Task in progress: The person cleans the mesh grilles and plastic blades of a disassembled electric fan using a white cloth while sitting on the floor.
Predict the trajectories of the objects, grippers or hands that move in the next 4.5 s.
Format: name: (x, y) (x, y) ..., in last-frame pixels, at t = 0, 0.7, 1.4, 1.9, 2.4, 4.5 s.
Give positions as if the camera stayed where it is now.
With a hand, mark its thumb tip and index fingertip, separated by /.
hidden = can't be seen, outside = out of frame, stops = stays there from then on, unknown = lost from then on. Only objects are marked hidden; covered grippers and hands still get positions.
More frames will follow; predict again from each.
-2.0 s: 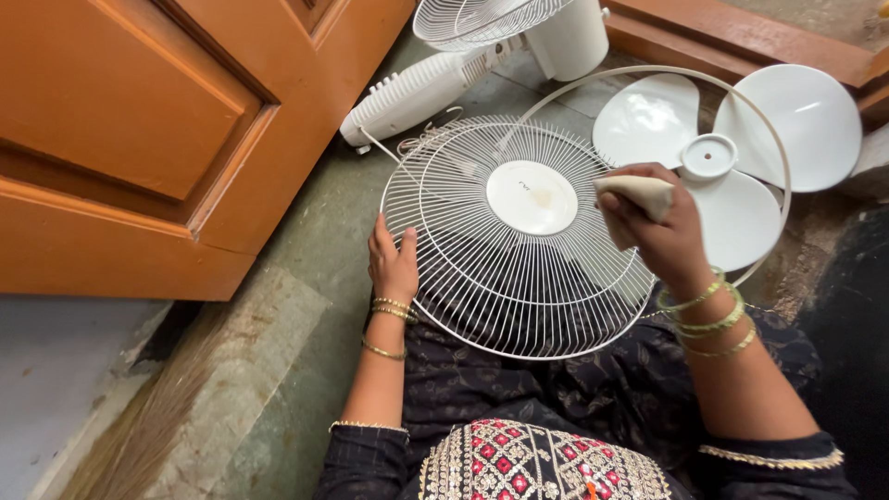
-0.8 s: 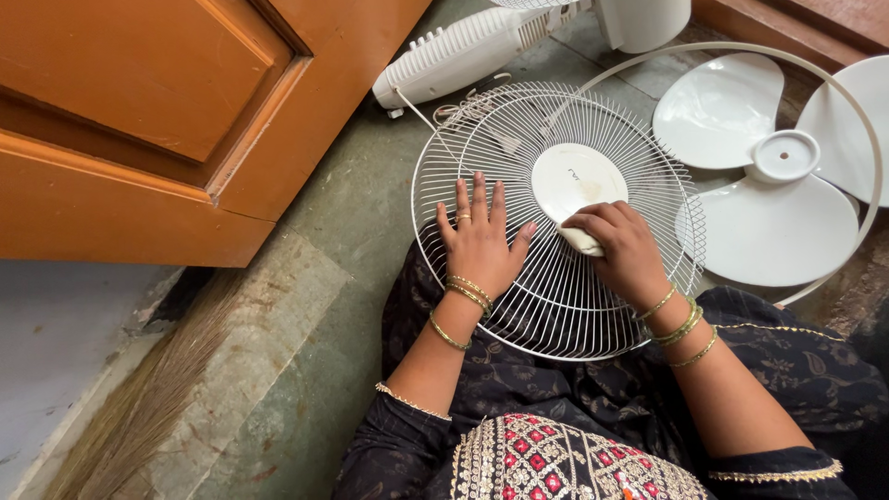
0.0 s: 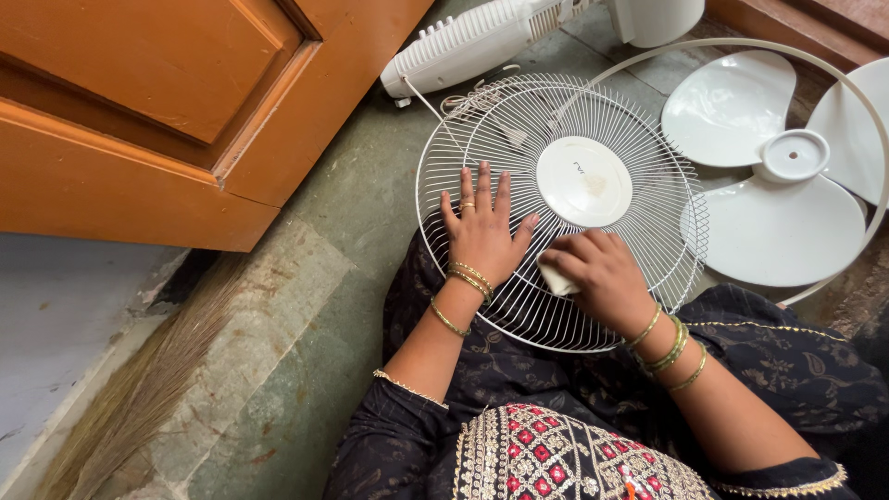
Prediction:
white cleaning cloth: (557, 279) (508, 344) (561, 271) (586, 229) outside hidden
left hand: (533, 213)/(502, 171) (531, 213)/(502, 170) (534, 214)/(505, 169) (433, 179)/(412, 170) (439, 178)/(419, 170) (452, 177)/(424, 153)
right hand: (558, 282)/(542, 256) (517, 334)/(495, 316) (559, 277)/(545, 252) (584, 231)/(579, 213) outside unknown

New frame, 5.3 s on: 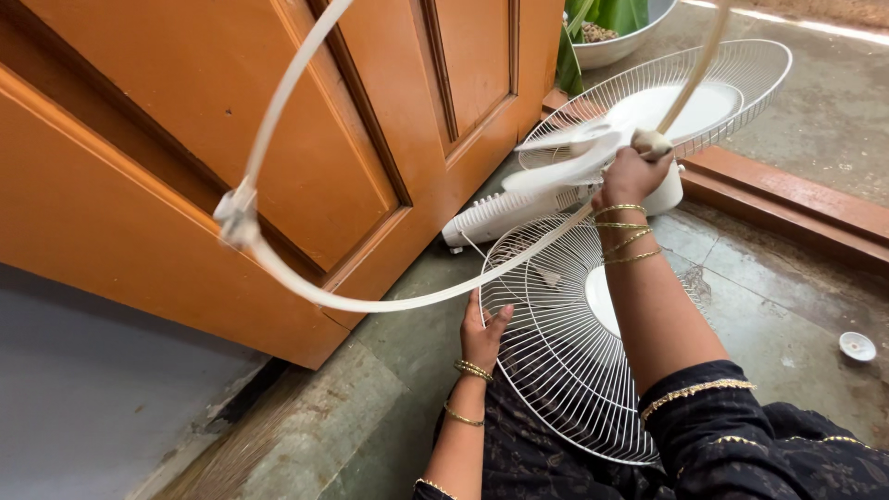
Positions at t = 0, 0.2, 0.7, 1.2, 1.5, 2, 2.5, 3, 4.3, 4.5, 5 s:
white wire front fan grille with round center plate: (594, 331) (593, 329) (596, 330) (597, 329) (597, 330) (598, 329) (599, 318) (633, 310) (675, 340) stops
white cleaning cloth: (649, 143) (652, 140) (751, 170) (801, 186) (648, 179) (678, 201) (796, 331) (771, 346) (743, 396) (721, 410) (687, 380)
white three-blade fan propeller: (597, 142) (580, 132) stops
white plastic grille rim ring: (479, 125) (460, 165) (560, 107) (725, 87) (623, 117) (636, 151) stops
left hand: (511, 305)/(481, 280) (510, 305)/(480, 283) (508, 308)/(477, 287) (508, 307)/(478, 286) (513, 306)/(482, 287) (508, 309)/(478, 292) (522, 308)/(488, 291) (557, 312)/(525, 298) outside/(621, 468) outside/(634, 481) (650, 486)/(622, 473)
right hand: (626, 156)/(660, 144) (627, 142)/(649, 127) (717, 164)/(746, 146) (764, 174)/(779, 169) (630, 181)/(685, 148) (653, 220)/(668, 187) (772, 342)/(771, 331) (757, 361)/(761, 355) (741, 413)/(729, 396) (716, 416)/(716, 396) (693, 397)/(694, 366)

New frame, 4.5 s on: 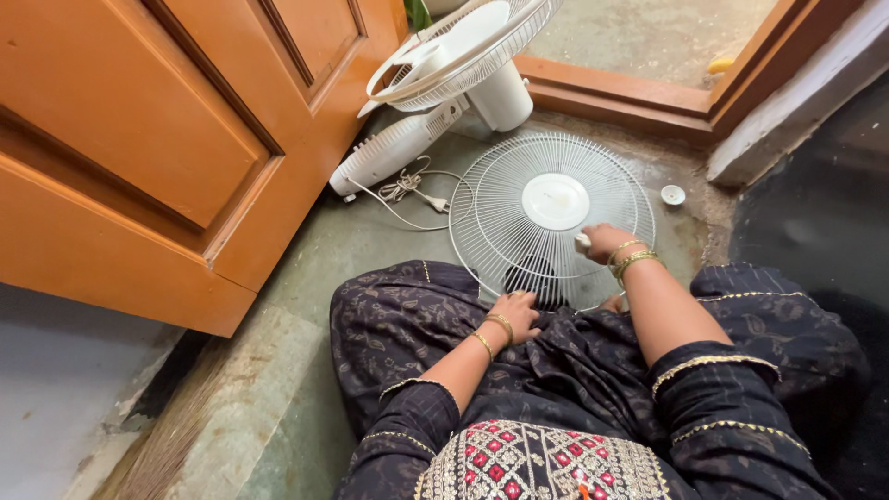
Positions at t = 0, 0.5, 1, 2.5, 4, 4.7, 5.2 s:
white cleaning cloth: (582, 243) (557, 231) (566, 220) (544, 196) (583, 215) (563, 208) (553, 212)
left hand: (540, 332)/(533, 320) (545, 319)/(527, 321) (539, 350)/(530, 347) (534, 252)/(493, 197) (526, 247)/(491, 197) (562, 322)/(550, 322) (507, 243)/(493, 212)
right hand: (579, 247)/(579, 235) (562, 240)/(561, 219) (567, 225)/(582, 232) (540, 196)/(549, 199) (592, 215)/(594, 217) (568, 210)/(557, 201) (559, 213)/(547, 206)

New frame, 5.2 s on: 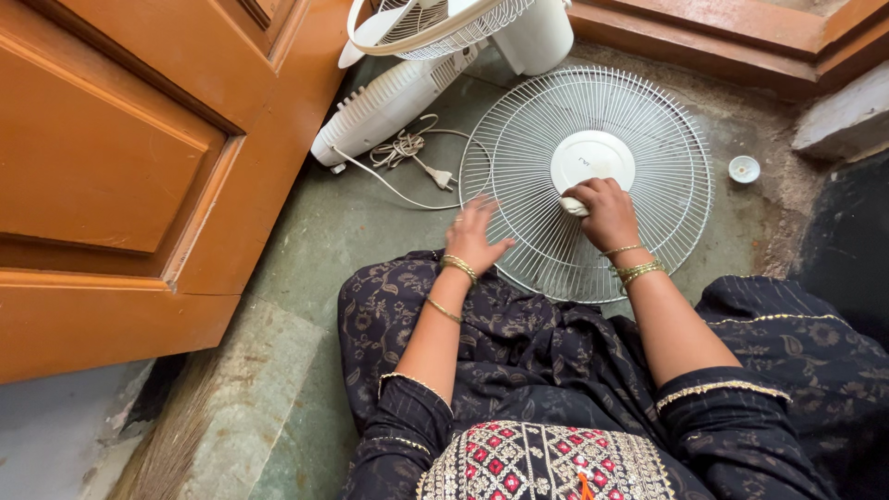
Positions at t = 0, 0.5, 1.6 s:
white cleaning cloth: (572, 206) (556, 218) hidden
left hand: (516, 244)/(500, 204) (519, 272)/(482, 194) (477, 228)/(486, 196)
right hand: (580, 206)/(565, 198) (563, 219)/(553, 210) (502, 277)/(500, 270)

